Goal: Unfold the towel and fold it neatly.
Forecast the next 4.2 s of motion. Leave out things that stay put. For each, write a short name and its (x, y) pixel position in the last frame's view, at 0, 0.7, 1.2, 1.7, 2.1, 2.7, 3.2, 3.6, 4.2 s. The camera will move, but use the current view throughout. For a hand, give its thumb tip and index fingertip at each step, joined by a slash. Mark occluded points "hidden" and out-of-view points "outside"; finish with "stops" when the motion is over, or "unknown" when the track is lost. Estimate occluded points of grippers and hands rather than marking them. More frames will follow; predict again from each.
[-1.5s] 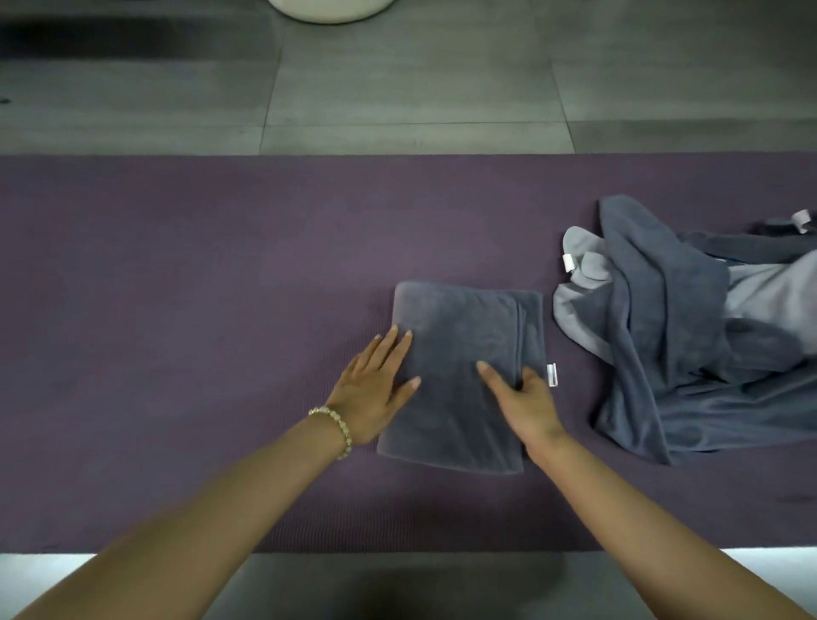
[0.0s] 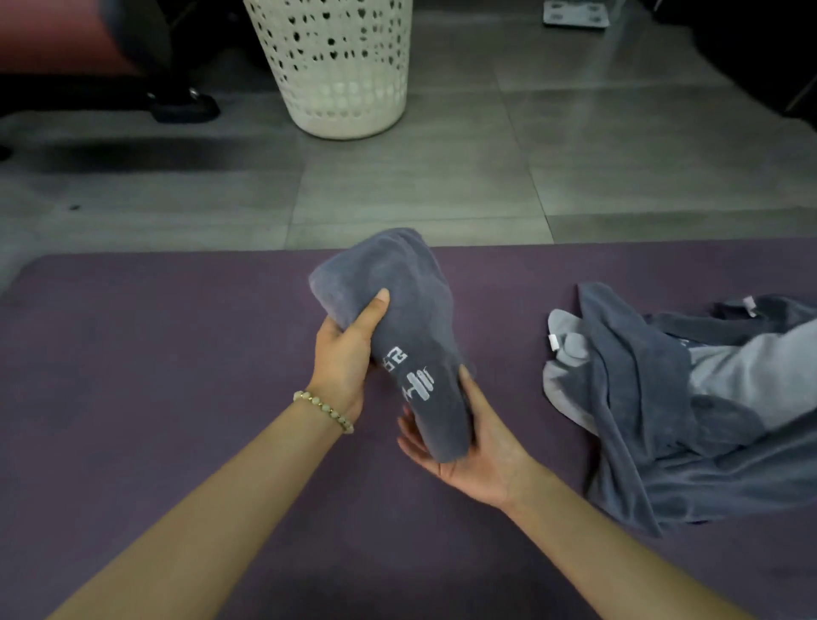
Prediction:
dark gray towel with white logo: (402, 326) (266, 284) (270, 308) stops
dark gray towel with white logo: (657, 415) (657, 415) (657, 415) (657, 415) (706, 446) (721, 391) (624, 242) hidden hidden
left hand: (389, 294)/(382, 292) (138, 271)/(143, 269) (204, 394)/(184, 386) (454, 365)/(436, 347) (563, 408)/(552, 408) (535, 265)/(542, 288) unknown
right hand: (451, 371)/(411, 391) (292, 265)/(303, 251) (357, 363)/(377, 337) (559, 363)/(571, 324) (646, 404)/(656, 414) (642, 335)/(659, 359) unknown

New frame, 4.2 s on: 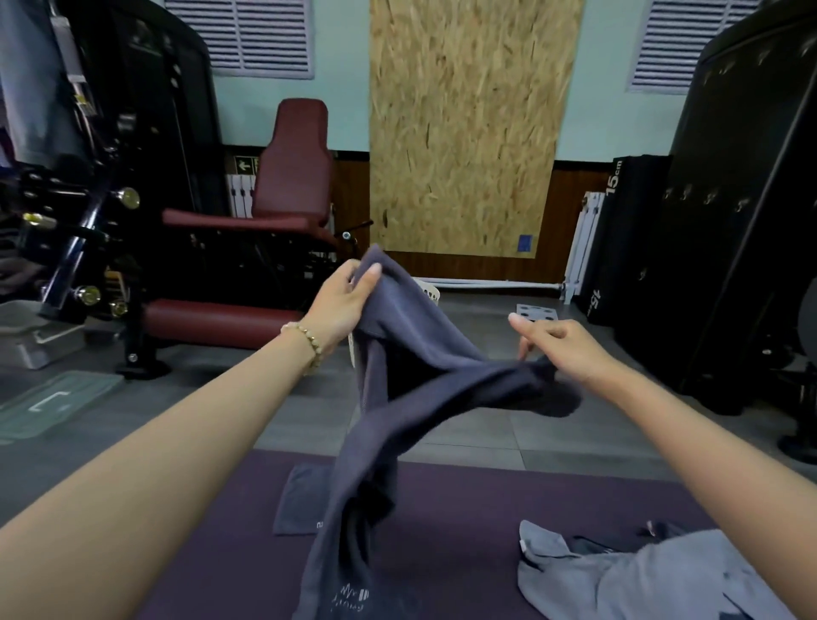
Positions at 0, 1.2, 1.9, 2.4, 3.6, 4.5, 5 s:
dark gray towel with white logo: (389, 409) (449, 528) (602, 566) (567, 578) (567, 609) (547, 597) (502, 591)
left hand: (379, 265)/(380, 282) (415, 393)/(403, 416) (580, 457)/(586, 467) (634, 593)/(614, 553) outside (397, 586)/(384, 570) (375, 595)/outside
right hand: (508, 318)/(523, 359) (533, 487)/(529, 498) (669, 605)/(656, 610) outside outside (481, 586)/(481, 552) (388, 595)/(396, 577)

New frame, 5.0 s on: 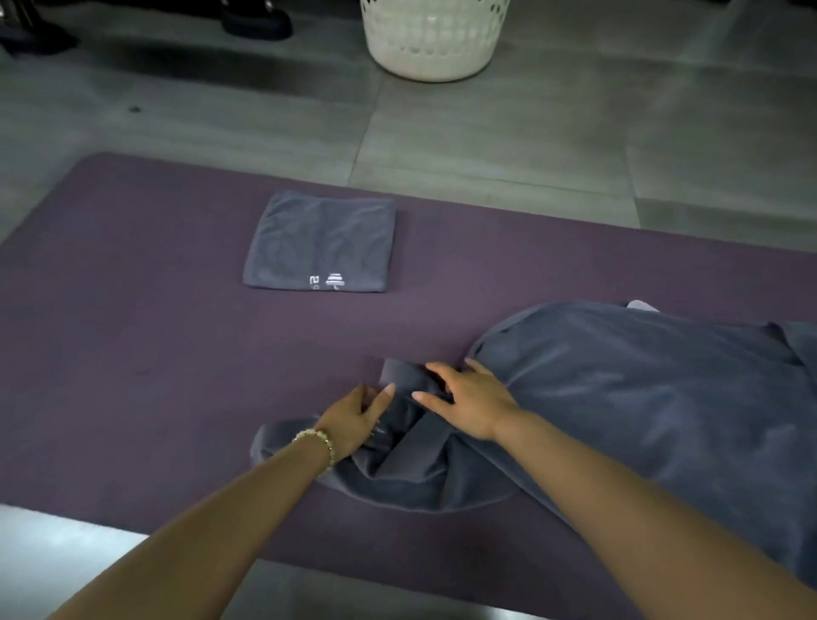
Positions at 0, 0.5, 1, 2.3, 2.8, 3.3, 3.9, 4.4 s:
dark gray towel with white logo: (613, 409) (567, 421) (439, 410) (441, 377) (426, 397) (511, 410) (697, 444) (655, 418)
left hand: (394, 385)/(384, 409) (355, 341)/(400, 399) (262, 285)/(316, 305) (254, 427)/(234, 452) (170, 431)/(173, 447) (357, 372)/(370, 367) (697, 397)/(705, 407) (766, 477)/(753, 487)
right hand: (415, 390)/(428, 361) (369, 341)/(381, 369) (288, 311)/(298, 330) (277, 450)/(291, 441) (347, 439)/(352, 411) (470, 414)/(468, 374) (686, 490)/(680, 459) outside

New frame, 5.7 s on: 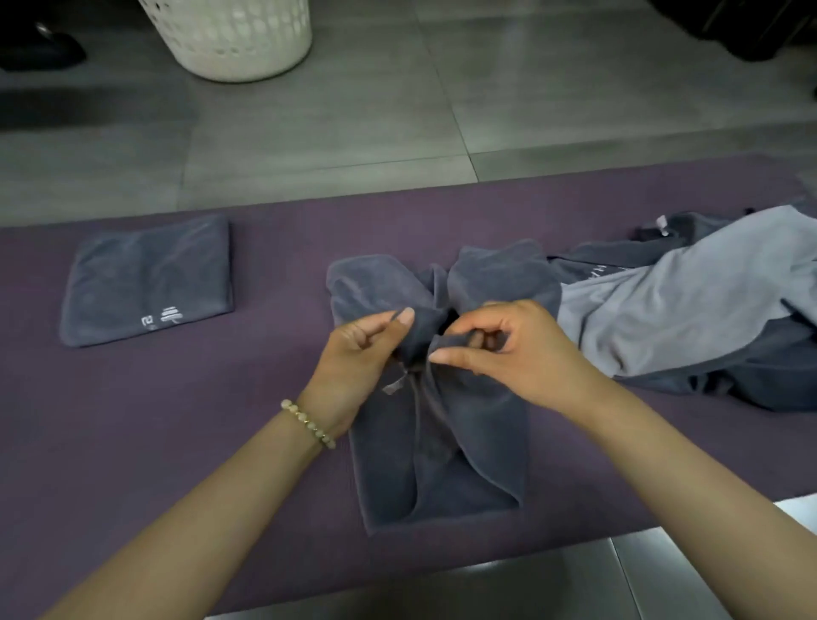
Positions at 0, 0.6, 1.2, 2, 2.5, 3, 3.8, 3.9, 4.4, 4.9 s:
dark gray towel with white logo: (434, 384) (420, 387) (394, 395) (390, 395) (391, 396) (382, 397) (376, 398) (369, 399) hidden hidden
left hand: (411, 315)/(429, 327) (401, 316)/(424, 318) (330, 332)/(306, 361) (364, 367)/(375, 365) (357, 360)/(355, 366) (387, 330)/(405, 343) (397, 334)/(415, 311) (397, 318)/(414, 294) unknown
right hand: (429, 356)/(437, 348) (408, 301)/(414, 307) (404, 415)/(424, 393) (425, 372)/(425, 363) (445, 376)/(437, 369) (397, 355)/(408, 346) (400, 329)/(399, 317) (400, 310)/(405, 306) unknown

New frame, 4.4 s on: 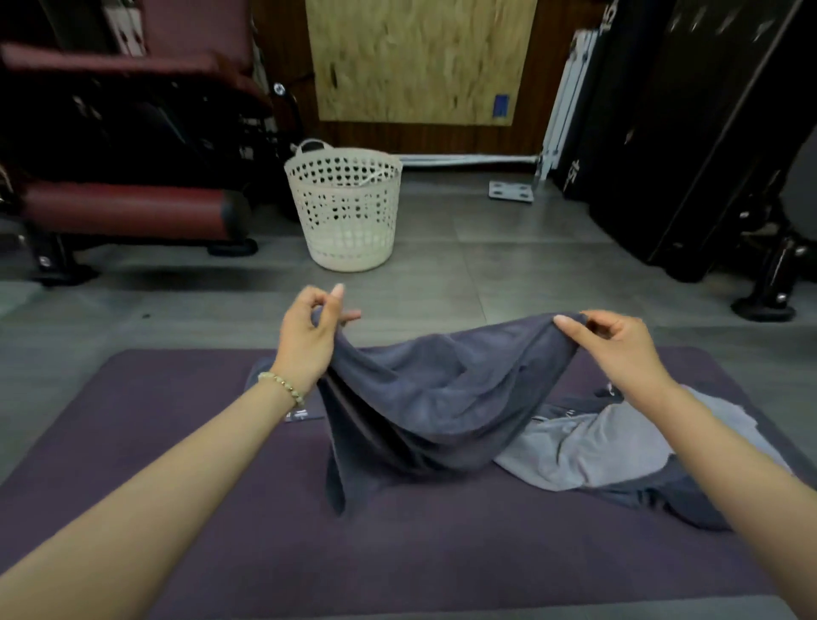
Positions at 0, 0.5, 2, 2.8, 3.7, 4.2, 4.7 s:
dark gray towel with white logo: (434, 396) (475, 456) (431, 462) (433, 464) (432, 471) (429, 475) (429, 431)
left hand: (338, 286)/(333, 311) (297, 312)/(285, 339) (361, 371)/(358, 373) (378, 445)/(358, 453) (369, 512)/(366, 523) (345, 508)/(347, 525) (358, 446)/(339, 455)
right hand: (554, 319)/(559, 328) (700, 276)/(684, 292) (517, 358)/(517, 368) (497, 456)/(502, 432) (505, 523)/(512, 538) (510, 520)/(507, 530) (495, 444)/(514, 458)

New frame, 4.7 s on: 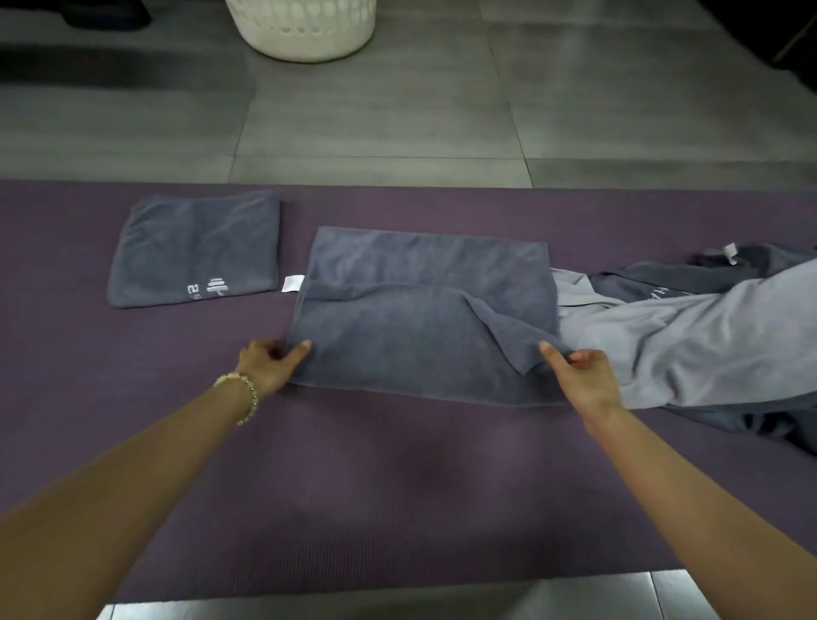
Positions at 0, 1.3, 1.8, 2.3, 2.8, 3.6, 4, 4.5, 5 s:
dark gray towel with white logo: (428, 320) (380, 431) (378, 428) (382, 411) (387, 394) (383, 397) (381, 397) (443, 398) (452, 392)
left hand: (311, 341)/(286, 352) (231, 440)/(214, 435) (282, 407)/(267, 380) (238, 331)/(227, 349) (261, 323)/(247, 323) (238, 410)/(219, 423) (267, 403)/(250, 415) (439, 384)/(440, 347) (437, 412)/(425, 373)
right hand: (534, 341)/(564, 363) (505, 451)/(516, 451) (451, 452)/(451, 418) (510, 349)/(511, 353) (501, 323)/(513, 331) (515, 409)/(530, 422) (457, 431)/(463, 393) (508, 389)/(494, 375) (475, 379)/(485, 381)

